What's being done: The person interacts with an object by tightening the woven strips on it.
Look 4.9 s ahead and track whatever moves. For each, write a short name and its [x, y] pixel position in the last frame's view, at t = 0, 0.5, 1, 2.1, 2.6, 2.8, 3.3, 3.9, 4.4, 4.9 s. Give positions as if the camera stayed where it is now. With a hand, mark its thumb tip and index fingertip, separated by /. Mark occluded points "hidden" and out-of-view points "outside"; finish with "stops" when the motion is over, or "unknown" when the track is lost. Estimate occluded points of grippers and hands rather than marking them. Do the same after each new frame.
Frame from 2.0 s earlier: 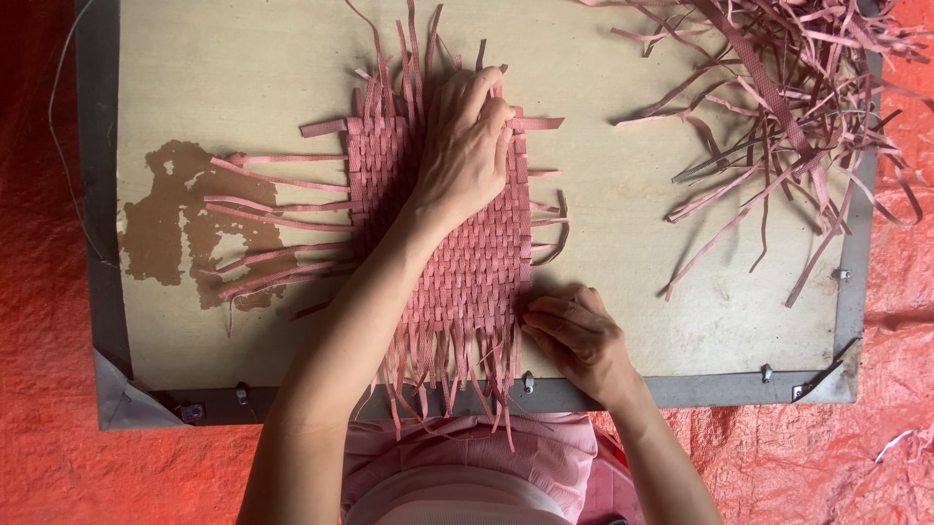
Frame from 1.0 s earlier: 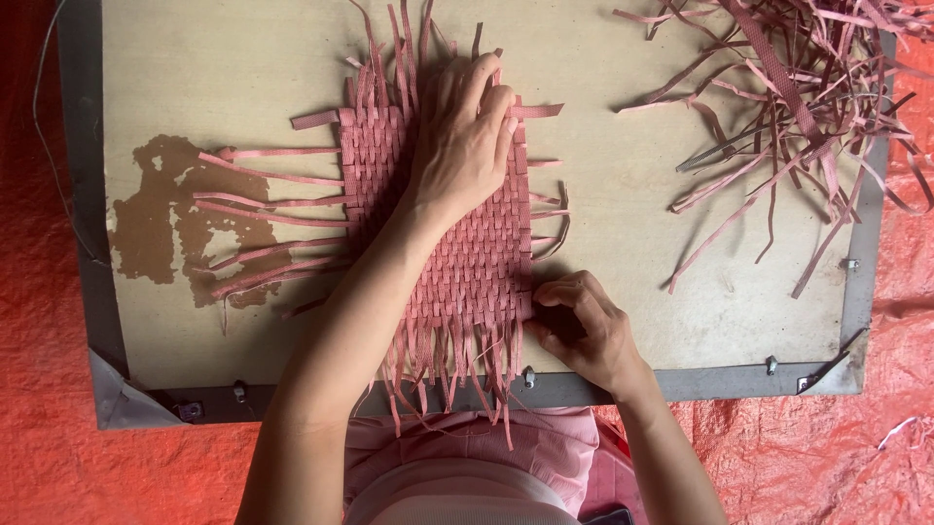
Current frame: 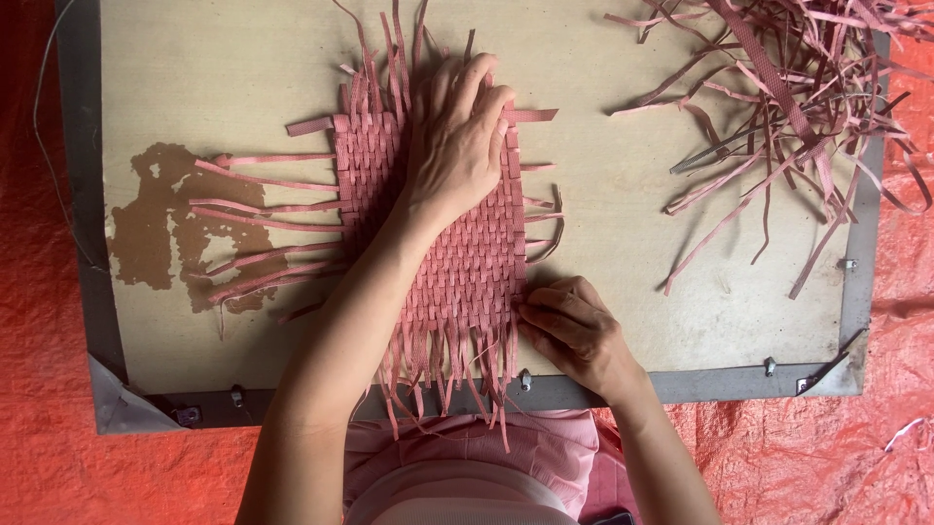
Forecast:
left hand: [499, 122]/[504, 104] [490, 134]/[504, 99] [508, 394]/[504, 327] [502, 367]/[510, 327] [501, 365]/[508, 326] [499, 362]/[508, 328] [503, 362]/[506, 327] [499, 358]/[506, 324] [502, 382]/[503, 330] [298, 352]/[293, 338]
right hand: [525, 333]/[519, 312] [530, 325]/[518, 306] [525, 322]/[527, 301] [517, 319]/[530, 307] [515, 319]/[530, 305] [515, 320]/[529, 305] [517, 317]/[536, 307] [526, 311]/[543, 312] [522, 317]/[543, 314] [493, 321]/[508, 303]

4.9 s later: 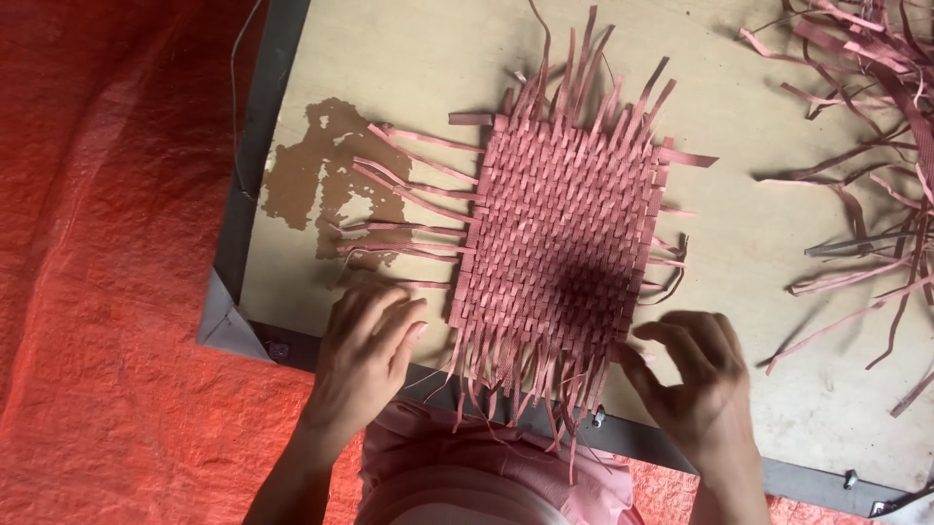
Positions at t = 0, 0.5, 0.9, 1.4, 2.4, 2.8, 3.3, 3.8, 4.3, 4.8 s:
thin pink weaving strip: [423, 284] [430, 289] [433, 301] [454, 300] [470, 295] [476, 297] [473, 291] [470, 291] [470, 290] [461, 290]
left hand: [417, 322]/[421, 308] [416, 297]/[419, 284] [405, 295]/[406, 301] [457, 312]/[448, 306] [451, 309]/[448, 317] [461, 306]/[453, 314] [464, 310]/[459, 309] [457, 305]/[458, 299] [455, 301]/[462, 302] [448, 294]/[447, 306]
right hand: [615, 347]/[636, 334] [514, 277]/[501, 271] [507, 289]/[499, 284] [485, 312]/[479, 291] [480, 331]/[477, 295] [479, 333]/[481, 295] [477, 329]/[476, 292] [474, 328]/[475, 292] stops

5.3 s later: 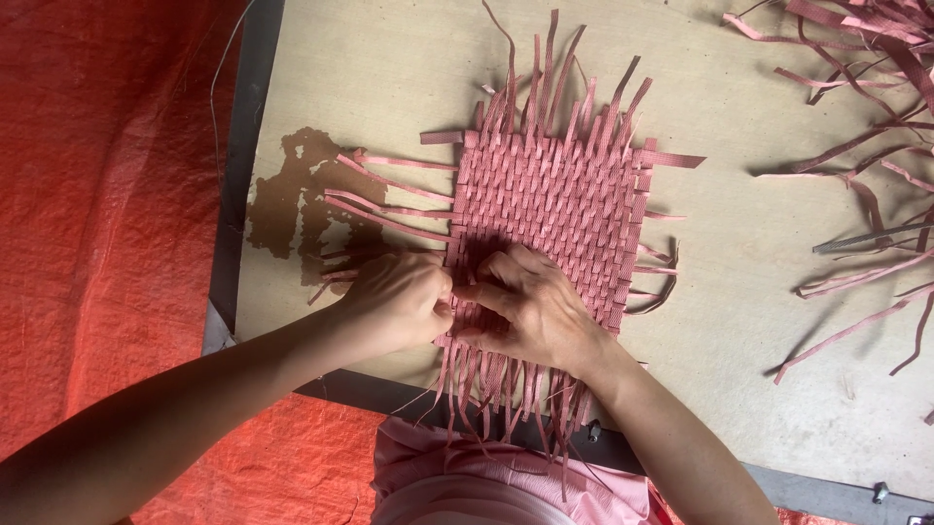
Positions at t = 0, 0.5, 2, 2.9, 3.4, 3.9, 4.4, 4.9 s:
left hand: [431, 307]/[410, 320] [443, 311]/[432, 319] [441, 311]/[431, 319] [438, 308]/[429, 307] [437, 303]/[428, 303] [439, 307]/[430, 310] [438, 309]/[433, 309] [443, 309]/[438, 310]

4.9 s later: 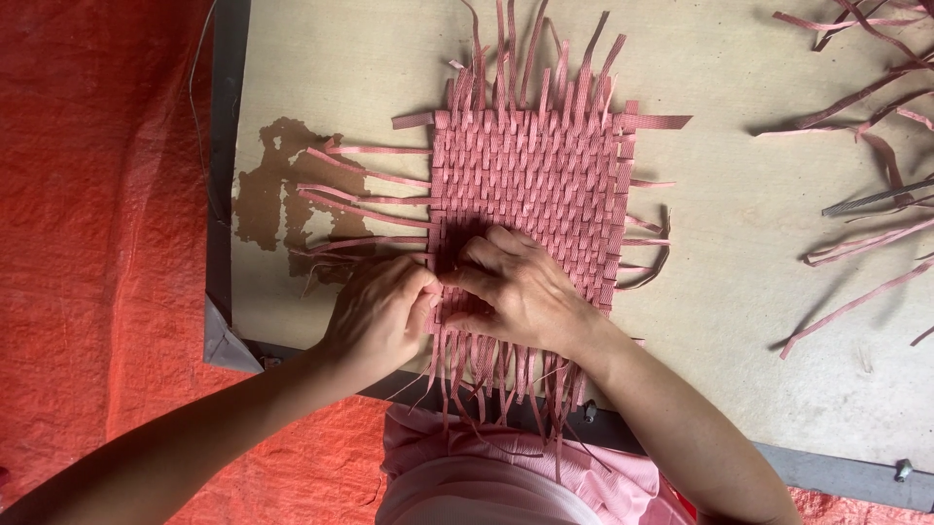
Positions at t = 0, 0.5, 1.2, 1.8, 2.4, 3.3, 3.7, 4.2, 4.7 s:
thin pink weaving strip: [438, 284] [440, 287] [442, 290] [448, 291] stops
left hand: [434, 297]/[429, 298] [436, 306]/[445, 297] [443, 306]/[436, 306] [443, 323]/[440, 317] [437, 317]/[438, 313] [446, 295]/[438, 308] [432, 311]/[435, 307] [434, 316]/[431, 309] [447, 309]/[443, 298]
right hand: [441, 326]/[450, 285] [443, 331]/[451, 286] [440, 332]/[450, 289] [444, 331]/[457, 291] [448, 334]/[458, 292] [449, 337]/[470, 297] [452, 335]/[461, 293] stops

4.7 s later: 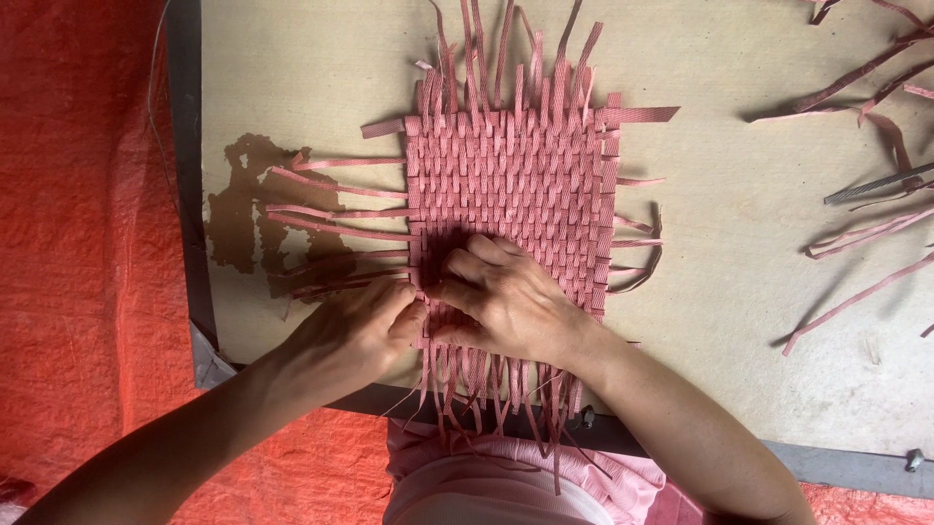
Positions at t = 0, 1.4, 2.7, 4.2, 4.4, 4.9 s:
thin pink weaving strip: [423, 296] [425, 292] [434, 290] [437, 291] [444, 290] [446, 291]
left hand: [422, 311]/[417, 300] [420, 301]/[426, 311] [421, 304]/[429, 309] [426, 310]/[431, 320] [431, 304]/[435, 313] [422, 305]/[429, 308]
right hand: [427, 342]/[433, 298] [428, 337]/[434, 293] [456, 296]/[454, 301] [461, 288]/[457, 291] [471, 287]/[461, 293] [474, 315]/[461, 312]

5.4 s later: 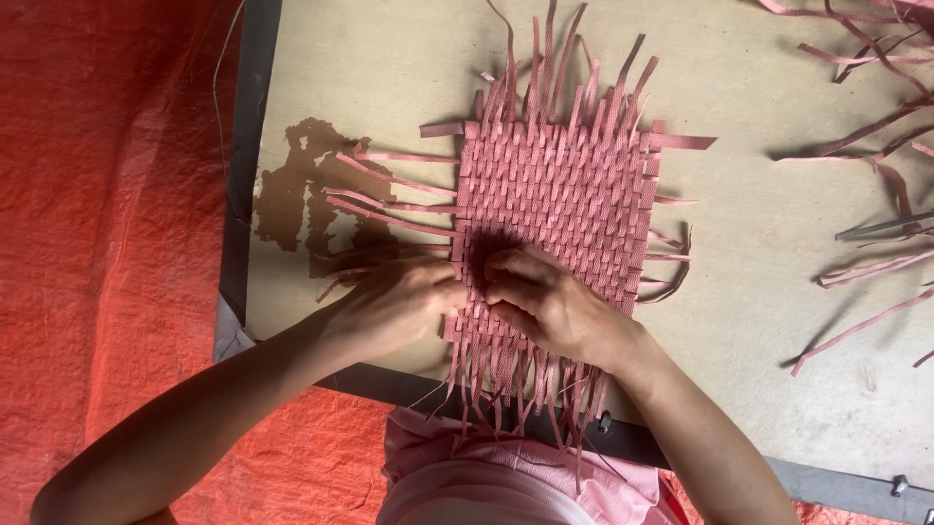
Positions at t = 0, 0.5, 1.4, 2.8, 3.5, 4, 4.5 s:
left hand: [444, 301]/[463, 301] [434, 308]/[461, 312] [436, 317]/[460, 319] [454, 307]/[460, 304] [465, 307]/[466, 306] [452, 323]/[463, 322] [454, 334]/[467, 327]
right hand: [496, 313]/[490, 307] [503, 311]/[494, 310] [503, 315]/[497, 316] [513, 323]/[492, 321] [524, 311]/[501, 308] [514, 319]/[481, 315] [528, 297]/[451, 316]

